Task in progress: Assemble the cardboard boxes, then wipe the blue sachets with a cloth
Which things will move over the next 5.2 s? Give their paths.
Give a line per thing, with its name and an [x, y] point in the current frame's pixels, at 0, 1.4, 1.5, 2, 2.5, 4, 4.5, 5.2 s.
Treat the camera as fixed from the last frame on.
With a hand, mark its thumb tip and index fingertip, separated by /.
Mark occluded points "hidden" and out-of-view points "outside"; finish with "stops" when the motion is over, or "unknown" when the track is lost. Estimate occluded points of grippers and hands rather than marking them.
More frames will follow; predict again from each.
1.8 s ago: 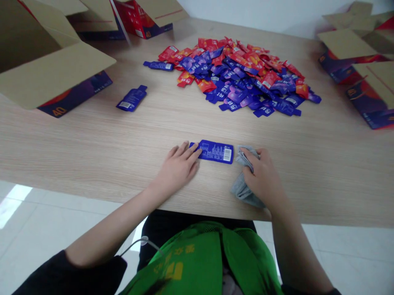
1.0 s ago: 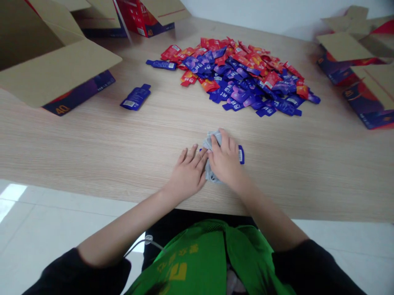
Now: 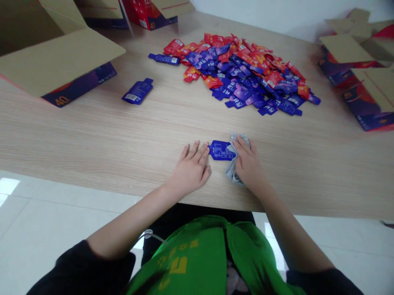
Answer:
grey cloth: [237, 160] [226, 154] [216, 155] [238, 159] [214, 155] [236, 159] [246, 157] [242, 160]
right hand: [240, 156]/[231, 140] [230, 156]/[221, 136] [216, 157]/[211, 140] [239, 162]/[233, 141] [220, 160]/[207, 139] [238, 161]/[229, 141] [246, 156]/[240, 135] [242, 161]/[236, 142]

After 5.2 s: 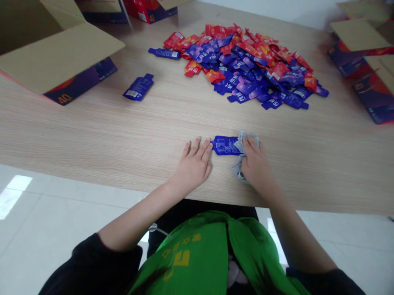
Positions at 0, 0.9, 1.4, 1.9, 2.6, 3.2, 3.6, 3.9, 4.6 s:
grey cloth: [245, 156] [235, 154] [248, 158] [246, 164] [220, 151] [250, 162] [221, 151] [239, 157] [221, 154]
right hand: [244, 157]/[239, 137] [238, 157]/[229, 139] [249, 158]/[239, 138] [247, 165]/[236, 147] [224, 156]/[214, 139] [252, 161]/[245, 141] [226, 156]/[213, 139] [242, 159]/[233, 141] [227, 157]/[214, 141]

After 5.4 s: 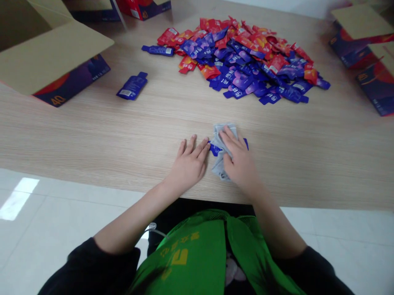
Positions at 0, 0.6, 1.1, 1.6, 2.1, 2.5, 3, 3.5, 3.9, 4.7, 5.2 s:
grey cloth: [223, 151] [247, 159] [217, 153] [246, 160] [217, 150] [240, 155] [219, 148] [244, 158] [231, 152] [252, 152] [236, 153]
right hand: [230, 153]/[218, 132] [247, 160]/[240, 140] [225, 156]/[212, 137] [246, 161]/[240, 140] [226, 154]/[213, 136] [242, 157]/[235, 139] [226, 152]/[215, 130] [245, 161]/[237, 140] [237, 154]/[226, 134] [254, 152]/[243, 134] [241, 154]/[231, 138]

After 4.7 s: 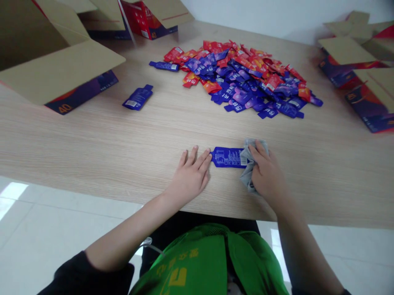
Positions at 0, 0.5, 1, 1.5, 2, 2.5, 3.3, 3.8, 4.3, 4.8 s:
blue sachet: [230, 158] [229, 158] [229, 157] [230, 157] [230, 157] [229, 157] [230, 156] [230, 157] [234, 157] [234, 141]
grey cloth: [252, 165] [236, 165] [231, 161] [247, 166] [225, 162] [244, 166] [246, 162] [244, 165] [261, 166] [261, 162]
left hand: [207, 172]/[211, 156] [207, 172]/[212, 157] [207, 172]/[211, 156] [207, 172]/[211, 156] [206, 172]/[211, 156] [206, 173]/[211, 156] [204, 172]/[211, 157] [204, 171]/[210, 156] [223, 163]/[220, 151] [220, 152]/[226, 141]
right hand: [254, 164]/[242, 146] [241, 166]/[231, 150] [237, 164]/[225, 145] [250, 166]/[240, 148] [231, 167]/[217, 150] [247, 165]/[235, 147] [249, 163]/[241, 143] [247, 168]/[237, 150] [251, 167]/[256, 152] [263, 160]/[257, 143]

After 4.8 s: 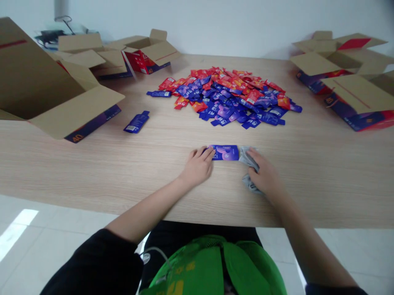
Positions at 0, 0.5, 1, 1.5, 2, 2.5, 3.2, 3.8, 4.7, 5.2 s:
blue sachet: [223, 152] [217, 146] stops
grey cloth: [250, 170] [212, 146] [229, 150] [208, 150] [227, 151] [214, 145] [231, 152] [206, 150] [226, 148] [225, 151]
left hand: [210, 163]/[216, 152] [209, 160]/[206, 147] [208, 161]/[203, 146] [208, 162]/[201, 148] unknown
right hand: [252, 168]/[244, 152] [217, 147]/[206, 136] [229, 152]/[223, 141] [209, 154]/[200, 142] [227, 152]/[221, 141] [216, 149]/[207, 134] [228, 153]/[224, 140] [208, 153]/[199, 142] [225, 148]/[218, 134] [224, 153]/[219, 142]

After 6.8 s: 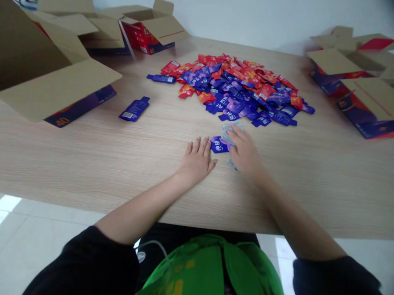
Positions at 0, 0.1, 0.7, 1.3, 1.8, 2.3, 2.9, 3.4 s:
grey cloth: [231, 143] [219, 145] [244, 149] [219, 147] [245, 156] [219, 149] [244, 154] [228, 151]
right hand: [233, 145]/[224, 132] [224, 148]/[214, 136] [244, 150]/[235, 139] [219, 154]/[212, 139] [244, 158]/[240, 144] [220, 156]/[212, 142] [242, 154]/[234, 139] [227, 156]/[221, 141]

